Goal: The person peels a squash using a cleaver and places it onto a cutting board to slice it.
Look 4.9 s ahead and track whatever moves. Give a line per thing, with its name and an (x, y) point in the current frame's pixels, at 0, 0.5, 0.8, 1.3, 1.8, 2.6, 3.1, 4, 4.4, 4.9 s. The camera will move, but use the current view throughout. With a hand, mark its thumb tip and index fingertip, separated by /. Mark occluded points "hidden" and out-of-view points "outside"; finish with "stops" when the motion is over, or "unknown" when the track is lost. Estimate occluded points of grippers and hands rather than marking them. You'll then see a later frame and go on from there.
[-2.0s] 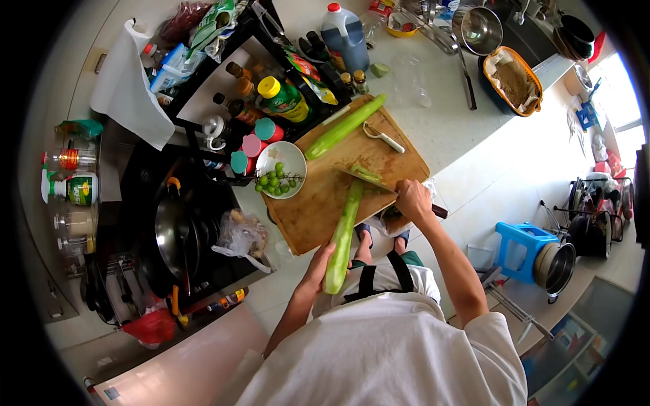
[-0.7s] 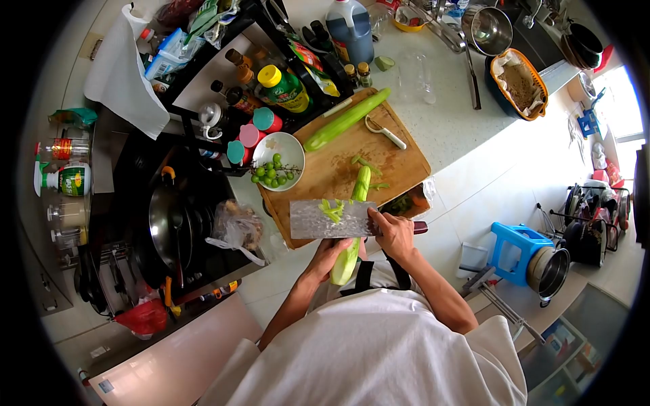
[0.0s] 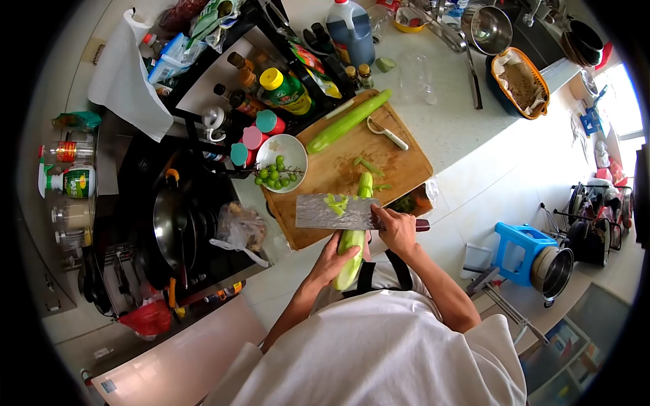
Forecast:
steel cleaver with dark red handle: (343, 213) (340, 219) (350, 209) (340, 217) (341, 214) (360, 203) (338, 218) (353, 210) (374, 189) (404, 219)
long peeled green squash: (353, 233) (353, 234) (354, 233) (353, 234) (355, 233) (354, 233) (352, 234) (352, 233) (324, 241) (300, 200)
small green squash peelings: (336, 205) (331, 210) (342, 200) (331, 208) (333, 204) (352, 192) (329, 208) (344, 201) (373, 180) (401, 210)
left hand: (358, 247)/(355, 229) (360, 249)/(352, 230) (362, 250)/(352, 228) (360, 251)/(348, 224) (360, 252)/(347, 226) (359, 255)/(341, 226) (357, 249)/(346, 229) (358, 250)/(347, 227) (329, 261)/(313, 234) (312, 224)/(301, 203)
right hand: (381, 227)/(372, 206) (379, 230)/(370, 209) (383, 223)/(378, 204) (378, 227)/(369, 207) (379, 226)/(371, 206) (392, 217)/(389, 197) (374, 228)/(366, 208) (386, 224)/(380, 204) (408, 207)/(402, 189) (438, 229)/(431, 213)

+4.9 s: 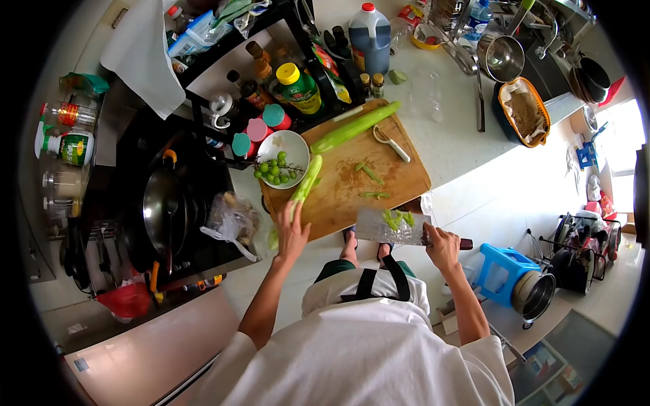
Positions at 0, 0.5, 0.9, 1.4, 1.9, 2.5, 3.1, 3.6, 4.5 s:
steel cleaver with dark red handle: (399, 228) (411, 244) (417, 247) (420, 251) (422, 249) (422, 248) (424, 250) (422, 247) (411, 237)
small green squash peelings: (397, 219) (410, 235) (414, 239) (416, 242) (419, 241) (418, 240) (420, 241) (418, 239) (410, 228)
left hand: (308, 224)/(300, 201) (368, 184)/(374, 174) (318, 187)/(316, 180) (350, 189)/(349, 189) (348, 202)/(350, 188) (362, 202)/(361, 199) (381, 214)/(393, 201) (403, 238)/(407, 236) (408, 251)/(415, 240)
right hand: (431, 241)/(426, 225) (441, 257)/(437, 239) (447, 257)/(442, 240) (448, 262)/(445, 246) (448, 262)/(447, 247) (449, 260)/(445, 246) (450, 262)/(448, 248) (447, 257)/(445, 244) (432, 242)/(431, 234)

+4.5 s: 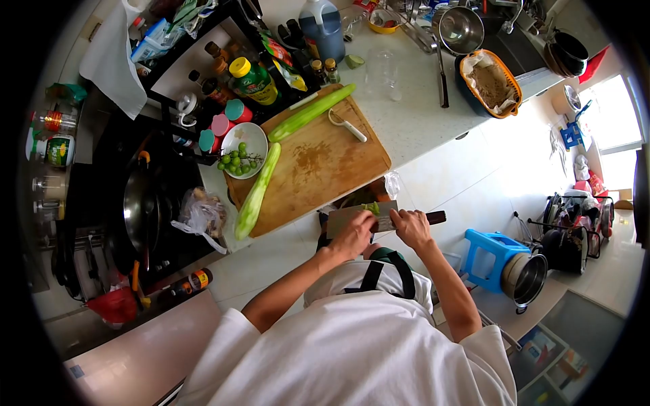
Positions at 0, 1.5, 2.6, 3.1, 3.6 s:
steel cleaver with dark red handle: (374, 218) (386, 197) (372, 181) (404, 192) (382, 178)
long peeled green squash: (257, 192) (298, 191) stops
left hand: (368, 231)/(376, 220) (289, 207)/(286, 183) (332, 182)/(329, 157) (373, 188)/(374, 186) (301, 201)/(303, 195)
right hand: (397, 222)/(395, 214) (404, 221)/(402, 212) (388, 213)/(390, 207) (416, 227)/(420, 227) (405, 202)/(408, 200)

